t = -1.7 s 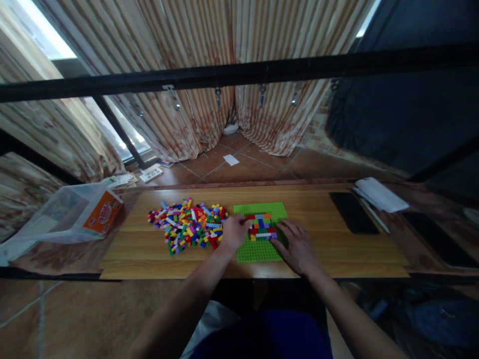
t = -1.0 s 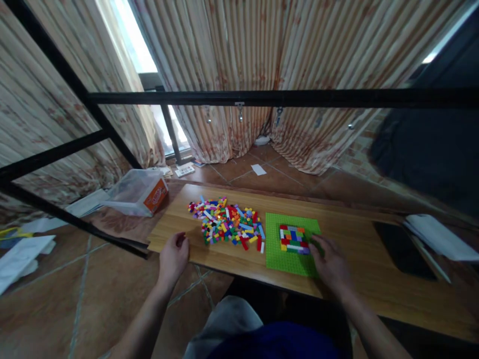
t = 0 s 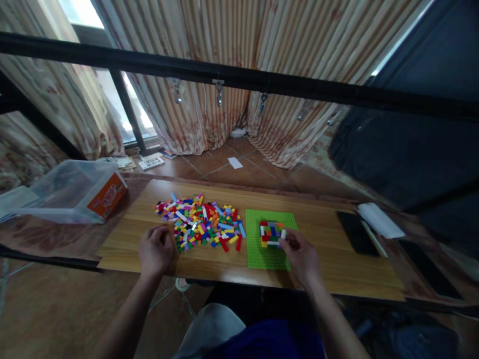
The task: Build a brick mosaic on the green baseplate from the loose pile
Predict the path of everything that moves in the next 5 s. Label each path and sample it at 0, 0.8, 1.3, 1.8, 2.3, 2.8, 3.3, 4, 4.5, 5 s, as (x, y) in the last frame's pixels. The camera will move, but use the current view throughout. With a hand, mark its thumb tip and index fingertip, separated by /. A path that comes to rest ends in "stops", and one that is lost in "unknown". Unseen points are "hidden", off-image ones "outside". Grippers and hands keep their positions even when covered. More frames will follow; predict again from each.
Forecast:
right hand: (281, 238)/(282, 231) (287, 231)/(281, 228) (282, 229)/(282, 231) (283, 228)/(284, 231) (256, 247)/(251, 244) (227, 242)/(221, 243) (254, 249)/(253, 246) (295, 243)/(296, 242) (252, 251)/(249, 247) (238, 244)/(233, 238)

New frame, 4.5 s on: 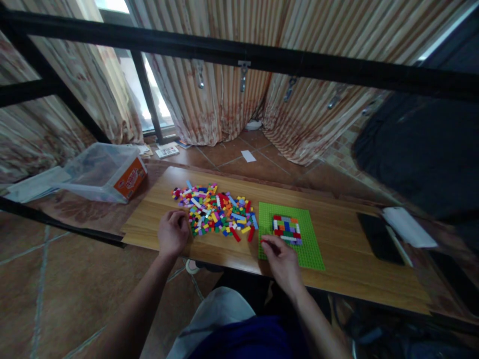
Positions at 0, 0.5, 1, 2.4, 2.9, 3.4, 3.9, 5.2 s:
small lime green brick: hidden hidden (227, 230) (235, 251) (239, 262) (229, 230) hidden hidden
small dark green brick: hidden hidden hidden hidden hidden hidden (229, 226) (273, 232)
left hand: (185, 218)/(188, 216) (185, 218)/(188, 216) (185, 218)/(188, 216) (225, 251)/(223, 246) (238, 262)/(236, 267) (214, 239)/(217, 240) (212, 240)/(214, 234) (212, 239)/(212, 235)
right hand: (265, 242)/(261, 239) (251, 234)/(245, 228) (223, 233)/(224, 229) (233, 256)/(233, 248) (236, 268)/(235, 261) (234, 234)/(227, 229) (229, 232)/(224, 228) (269, 234)/(270, 232)

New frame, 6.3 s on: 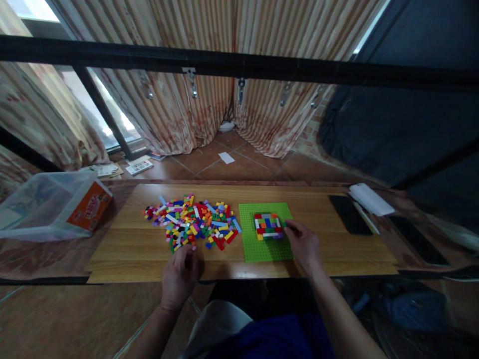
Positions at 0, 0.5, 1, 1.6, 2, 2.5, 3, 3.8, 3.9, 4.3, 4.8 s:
left hand: (194, 255)/(194, 251) (195, 255)/(195, 251) (195, 255)/(196, 250) (195, 255)/(195, 250) (195, 255)/(195, 250) (195, 255)/(195, 250) (195, 254)/(195, 249) (200, 247)/(203, 241) (203, 243)/(206, 237) (204, 236)/(209, 234) (202, 234)/(206, 229)
right hand: (286, 227)/(283, 223) (279, 226)/(277, 223) (278, 226)/(277, 224) (278, 227)/(277, 224) (277, 228)/(276, 224) (279, 223)/(278, 221) (275, 222)/(279, 224) (291, 224)/(289, 226) (299, 228)/(297, 229) (303, 236)/(301, 235) (303, 237)/(301, 235)

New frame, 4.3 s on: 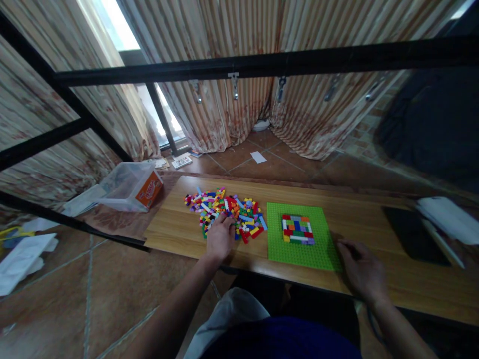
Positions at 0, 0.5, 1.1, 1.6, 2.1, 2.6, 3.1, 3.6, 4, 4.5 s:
small pale brick: hidden hidden hidden (229, 216) (233, 219) (247, 219) (283, 223) (289, 225) stops
left hand: (232, 227)/(236, 226) (230, 224)/(234, 220) (233, 222)/(235, 219) (231, 221)/(234, 222) (233, 221)/(238, 222) (247, 221)/(252, 220) (283, 227)/(286, 223) (288, 227)/(294, 226) (290, 226)/(294, 227) (291, 227)/(297, 229)

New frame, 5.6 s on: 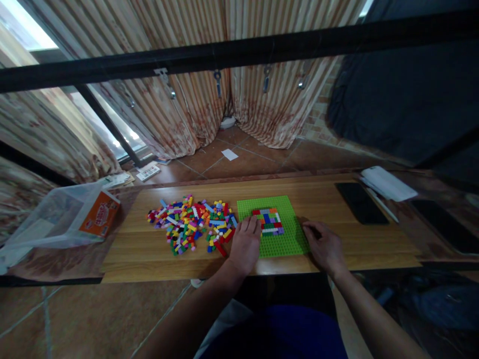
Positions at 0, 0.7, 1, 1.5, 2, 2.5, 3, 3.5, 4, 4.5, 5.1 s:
long red brick: (230, 237) (230, 237) (230, 237) (230, 237) (230, 237) (230, 237) (230, 237) (230, 237) (223, 232) (254, 236) (263, 233)
left hand: (255, 234)/(261, 223) (220, 244)/(224, 231) (191, 247)/(193, 237) (224, 259)/(218, 243) (215, 245)/(217, 238) (215, 248)/(209, 243) (216, 245)/(211, 239) (232, 239)/(227, 235) (222, 232)/(222, 231) (247, 241)/(252, 236) (261, 235)/(260, 236)

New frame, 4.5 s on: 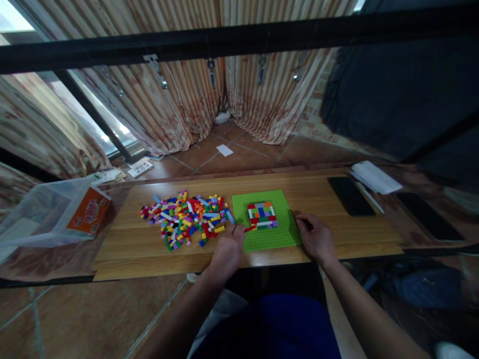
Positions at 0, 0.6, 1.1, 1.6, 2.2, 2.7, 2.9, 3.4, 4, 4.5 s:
long red brick: (249, 229) (258, 226) (261, 225) (257, 226) (258, 226) stops
left hand: (242, 234)/(247, 230) (256, 228)/(255, 230) (257, 228)/(256, 230) (247, 230)/(251, 226) (253, 226)/(254, 231) (246, 224)/(249, 231) (249, 227)/(252, 233) (220, 259)/(223, 261) (188, 242)/(190, 242) (189, 241)/(189, 242)
right hand: (299, 220)/(296, 220) (299, 220)/(295, 219) (272, 229)/(267, 224) (267, 226)/(263, 226) (267, 227)/(263, 227) (297, 221)/(294, 219) (300, 231)/(298, 230) (262, 242)/(258, 240) (226, 225)/(222, 223) (222, 223)/(219, 225)

